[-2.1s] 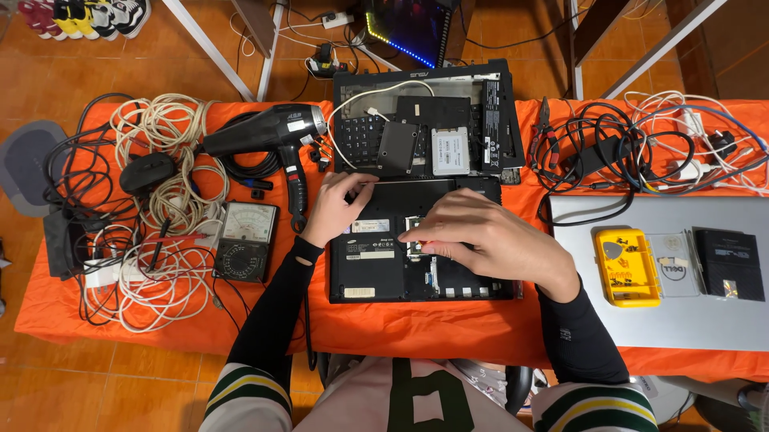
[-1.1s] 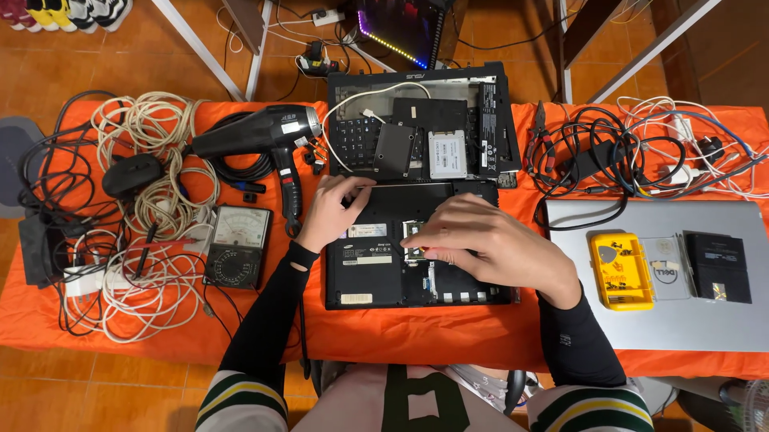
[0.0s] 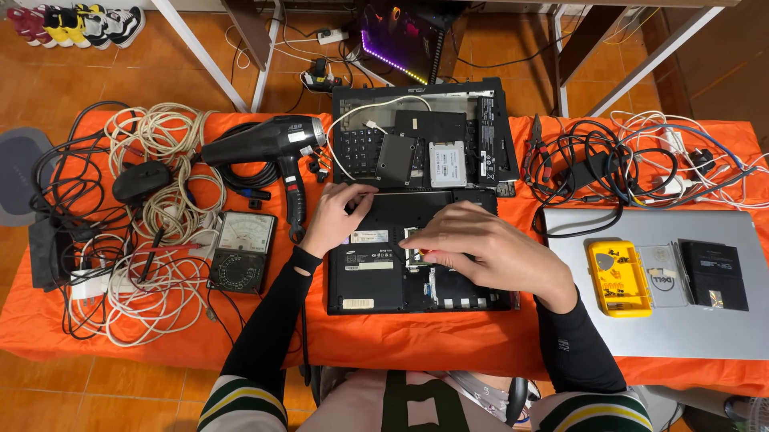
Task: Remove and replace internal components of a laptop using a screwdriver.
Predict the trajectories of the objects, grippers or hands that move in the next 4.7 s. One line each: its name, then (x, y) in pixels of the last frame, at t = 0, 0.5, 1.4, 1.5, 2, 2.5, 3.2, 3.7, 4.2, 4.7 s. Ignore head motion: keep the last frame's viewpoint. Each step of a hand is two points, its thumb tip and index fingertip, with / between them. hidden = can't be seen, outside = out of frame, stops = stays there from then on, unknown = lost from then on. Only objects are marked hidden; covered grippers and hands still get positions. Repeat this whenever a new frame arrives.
yellow and red screwdriver: (424, 252) (427, 251) (428, 257) (432, 260) (451, 230) (594, 216) (667, 328) (701, 351) (698, 345) (716, 358)
left hand: (370, 200)/(374, 190) (370, 201)/(374, 192) (370, 201)/(374, 193) (370, 202)/(374, 193) (367, 203)/(369, 198) (364, 205)/(366, 200) (389, 188)/(389, 181) (364, 220)/(361, 216) (335, 250)/(328, 244) (345, 284)/(333, 278)
right hand: (426, 266)/(404, 243) (436, 256)/(412, 245) (430, 271)/(413, 253) (432, 273)/(417, 255) (452, 242)/(440, 221) (622, 221)/(605, 213) (706, 353)/(717, 345) (743, 385)/(759, 376) (736, 369)/(752, 360) (755, 390)/(744, 382)

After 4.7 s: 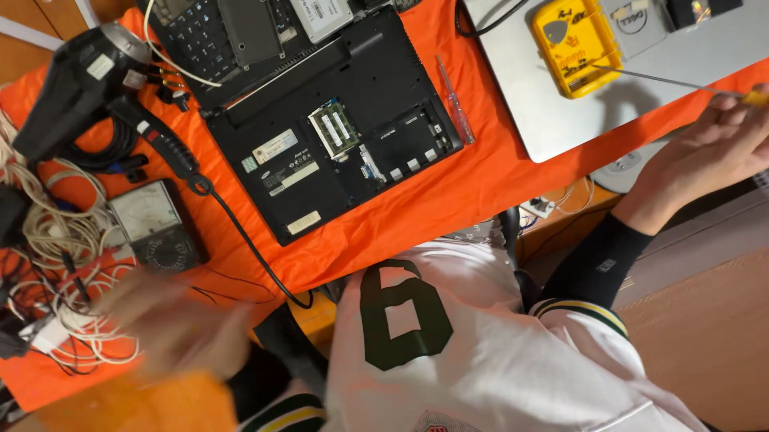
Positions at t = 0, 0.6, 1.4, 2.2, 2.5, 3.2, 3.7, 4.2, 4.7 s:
yellow and red screwdriver: (727, 92) (740, 83) (725, 85) (711, 82) (710, 80) (725, 72) (722, 69) (716, 49) (659, 66)
small black screw: hidden hidden hidden hidden hidden (595, 22) (595, 20) (600, 9) (513, 40)
left hand: (287, 250)/(270, 250) (315, 217)/(276, 195) (311, 216)/(273, 195) (319, 210)/(274, 194) (318, 211)/(275, 194) (339, 212)/(277, 194) (364, 220)/(292, 182) (374, 197)/(305, 158) (373, 193)/(306, 155)
right hand: outside/(758, 107) outside outside (757, 93)/(756, 81) (759, 91)/(758, 79) outside outside (763, 75)/(730, 62) (706, 73)/(713, 52)

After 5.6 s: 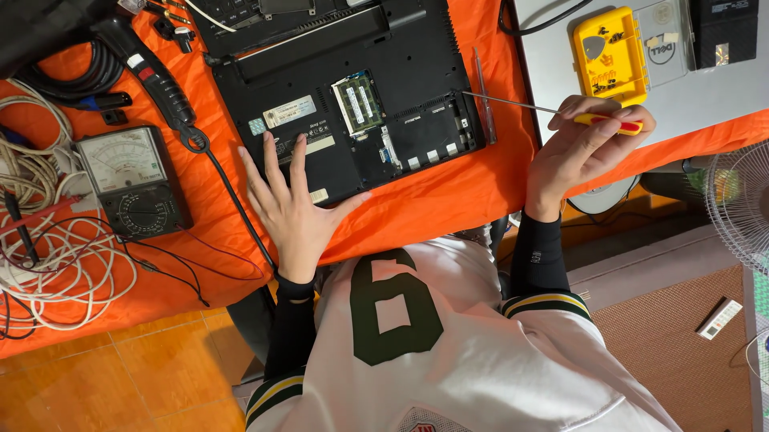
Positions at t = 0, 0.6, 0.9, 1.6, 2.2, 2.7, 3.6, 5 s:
yellow and red screwdriver: (577, 116) (572, 116) (573, 116) (572, 112) (571, 111) (571, 118) (568, 123) (495, 49)
left hand: (366, 191)/(301, 138) (368, 190)/(303, 137) (368, 191)/(302, 138) (367, 191)/(303, 138) (368, 191)/(304, 138) (368, 190)/(304, 137) (367, 190)/(304, 137) (496, 214)/(480, 141)
right hand: (615, 124)/(615, 116) (609, 121)/(610, 116) (611, 121)/(611, 116) (611, 117)/(609, 108) (611, 116)/(606, 110) (611, 124)/(613, 119) (598, 137)/(601, 127) (493, 47)/(497, 20)

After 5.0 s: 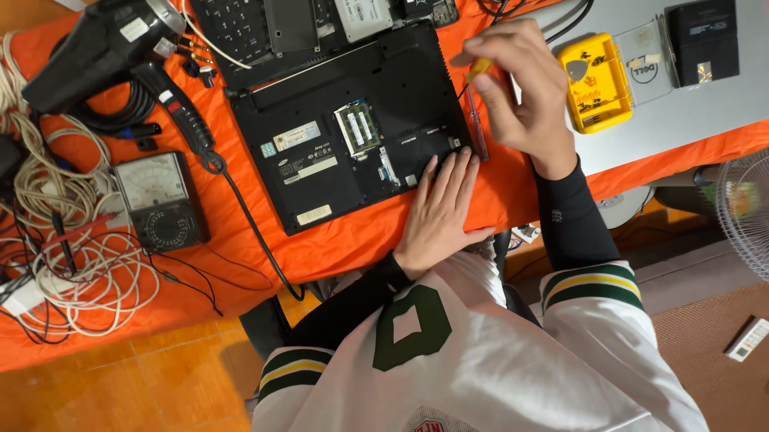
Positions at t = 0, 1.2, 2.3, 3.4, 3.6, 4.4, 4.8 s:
yellow and red screwdriver: (477, 72) (490, 83) (487, 76) (488, 82) (485, 88) (488, 85) (483, 89)
left hand: (492, 227)/(474, 157) (479, 216)/(475, 162) (470, 214)/(472, 171) stops
right hand: (476, 70)/(477, 47) (478, 95)/(481, 73) (485, 91)/(493, 62) (487, 95)/(492, 67) (485, 95)/(492, 70) (484, 96)/(496, 67) (482, 100)/(486, 74)

